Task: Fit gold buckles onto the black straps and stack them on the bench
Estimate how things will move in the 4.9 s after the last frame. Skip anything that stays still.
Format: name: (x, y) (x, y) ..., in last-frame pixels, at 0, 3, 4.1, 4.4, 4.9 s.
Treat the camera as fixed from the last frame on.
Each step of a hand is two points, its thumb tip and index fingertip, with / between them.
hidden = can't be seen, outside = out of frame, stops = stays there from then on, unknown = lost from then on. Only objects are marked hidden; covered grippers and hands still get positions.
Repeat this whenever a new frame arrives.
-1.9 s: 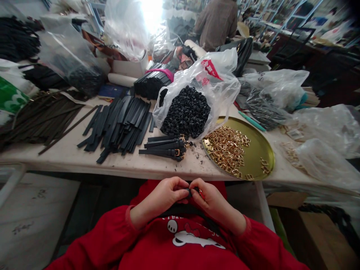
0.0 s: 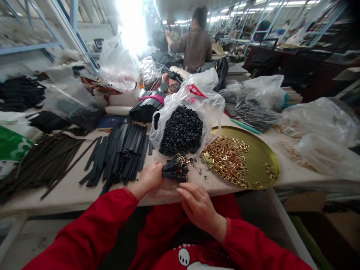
black strap: hidden (141, 149) (169, 183) (173, 190) (185, 205)
small black keeper loop: hidden hidden (182, 174) (186, 181) (186, 206)
left hand: (160, 173)/(160, 173) (142, 161)/(141, 162) (165, 190)/(161, 195) (170, 196)/(170, 194) (182, 206)/(181, 219)

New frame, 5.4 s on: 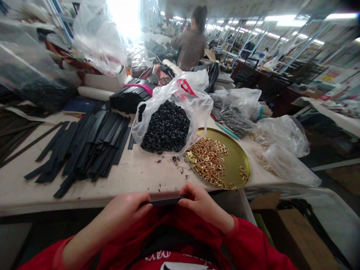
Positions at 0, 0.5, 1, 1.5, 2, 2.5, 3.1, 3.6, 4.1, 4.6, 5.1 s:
black strap: (165, 201) (181, 188) (168, 188) (166, 196) (164, 193) (166, 193) (173, 198) (174, 199) (170, 200) (171, 199) (172, 205)
gold buckle: hidden hidden hidden (197, 159) (174, 194) (177, 191) (176, 194) (169, 199) (166, 201) (168, 200) (170, 204)
left hand: (155, 208)/(155, 213) (168, 200)/(167, 183) (174, 188)/(173, 195) (174, 185)/(176, 190) (173, 193)/(172, 197) (169, 196)/(169, 205) (175, 202)/(176, 205) (175, 203)/(172, 210) (170, 206)/(168, 207) (170, 204)/(169, 211) (172, 209)/(171, 218)
right hand: (177, 208)/(176, 204) (177, 192)/(177, 190) (190, 173)/(190, 174) (196, 160)/(198, 163) (174, 196)/(176, 200) (180, 190)/(178, 187) (176, 191)/(178, 191) (180, 188)/(180, 195) (168, 209)/(169, 201) (172, 203)/(175, 201) (176, 205)/(178, 206)

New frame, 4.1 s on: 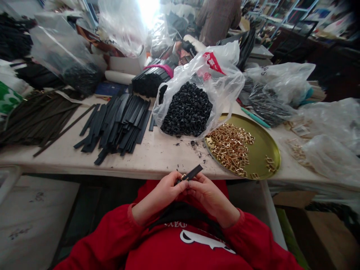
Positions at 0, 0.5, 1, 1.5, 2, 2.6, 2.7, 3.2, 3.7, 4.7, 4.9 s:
black strap: (187, 177) (190, 176) (191, 181) (190, 170) (177, 152) (171, 157) (173, 159) (182, 168) (188, 160) (183, 176) (186, 179)
gold buckle: (184, 177) (186, 176) (188, 180) (186, 175) hidden hidden hidden hidden (185, 164) (197, 173) (199, 176)
small black keeper loop: hidden hidden hidden hidden (191, 141) (186, 153) (186, 155) (188, 166) (189, 165) hidden hidden
left hand: (187, 183)/(185, 184) (188, 180)/(186, 186) (190, 185)/(188, 192) (191, 179)/(184, 184) (181, 157)/(181, 163) (180, 158)/(182, 163) (181, 160)/(183, 163) (188, 169)/(188, 174) (187, 168)/(185, 162) (189, 182)/(187, 180) (189, 185)/(188, 182)
right hand: (187, 183)/(187, 177) (191, 180)/(193, 178) (194, 182)/(196, 183) (189, 177)/(192, 178) (192, 142)/(193, 143) (189, 153)/(189, 153) (188, 156)/(190, 157) (190, 166)/(190, 164) (189, 165)/(191, 165) (193, 174)/(199, 178) (192, 178)/(193, 175)

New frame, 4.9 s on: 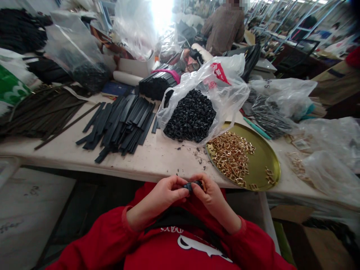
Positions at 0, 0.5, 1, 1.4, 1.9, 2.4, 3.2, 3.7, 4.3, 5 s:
black strap: (188, 186) (190, 195) (188, 190) (180, 163) (176, 158) (180, 159) stops
black strap: hidden hidden hidden hidden (155, 139) (158, 152) (170, 166) (181, 153) (191, 174) (193, 171)
gold buckle: (200, 183) (203, 193) (202, 196) (193, 166) (195, 160) stops
small black keeper loop: hidden hidden hidden hidden hidden hidden (198, 141) (194, 146) (194, 172) hidden
left hand: (189, 191)/(188, 188) (192, 196)/(189, 193) (189, 199)/(194, 190) (178, 162)/(179, 153) (156, 148)/(157, 150) (153, 148)/(155, 151) (178, 156)/(180, 152) (181, 154)/(182, 156) (188, 179)/(191, 174) (193, 170)/(190, 180)
right hand: (192, 185)/(193, 181) (193, 193)/(192, 194) (191, 192)/(186, 186) (186, 165)/(185, 163) (191, 156)/(191, 156) (200, 140)/(202, 138) (197, 145)/(198, 143) (195, 143)/(196, 148) (193, 173)/(196, 164) (218, 157)/(219, 157)

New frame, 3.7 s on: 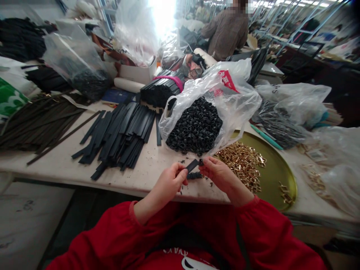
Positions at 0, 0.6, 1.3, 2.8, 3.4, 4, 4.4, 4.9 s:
black strap: (187, 170) (199, 198) (200, 193) (198, 209) (199, 208) (182, 168) (180, 163) (186, 179)
gold buckle: hidden hidden (224, 172) (194, 209) (196, 209) hidden hidden hidden
small black keeper loop: (201, 162) (202, 196) hidden hidden hidden hidden hidden hidden
small black keeper loop: hidden hidden hidden hidden hidden hidden (196, 155) (195, 176)
left hand: (187, 172)/(187, 174) (196, 205)/(199, 197) (201, 193)/(198, 205) (201, 215)/(196, 216) (201, 219)/(191, 220) (185, 168)/(184, 175) (183, 164)/(184, 171) (186, 182)/(189, 185)
right hand: (202, 159)/(203, 164) (202, 198)/(204, 185) (226, 172)/(228, 172) (205, 204)/(202, 210) (200, 209)/(203, 211) (200, 150)/(197, 151) (196, 158)/(198, 158) (199, 177)/(197, 172)

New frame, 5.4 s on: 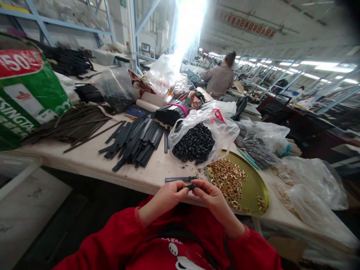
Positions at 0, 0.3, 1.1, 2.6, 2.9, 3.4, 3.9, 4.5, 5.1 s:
black strap: (188, 187) (191, 185) (202, 150) (208, 178) (204, 181) (202, 178) (185, 152) (178, 151) (177, 158)
black strap: (166, 143) (166, 143) (166, 143) (166, 143) (166, 143) (166, 143) (166, 143) (163, 149) (162, 177)
gold buckle: hidden hidden (192, 176) (202, 193) (201, 199) hidden hidden hidden hidden
left hand: (189, 188)/(189, 195) (190, 191)/(192, 196) (192, 178)/(191, 181) (192, 195)/(194, 197) (193, 198)/(194, 197) (193, 201)/(191, 202) (179, 161)/(178, 162) (161, 156)/(161, 155) (163, 177)/(167, 174)
right hand: (194, 189)/(191, 183) (194, 191)/(188, 182) (197, 176)/(195, 177) (196, 194)/(198, 191) (195, 199)/(193, 199) (194, 200)/(192, 200) (187, 171)/(184, 172) (187, 173)/(185, 170) (185, 161)/(183, 160)

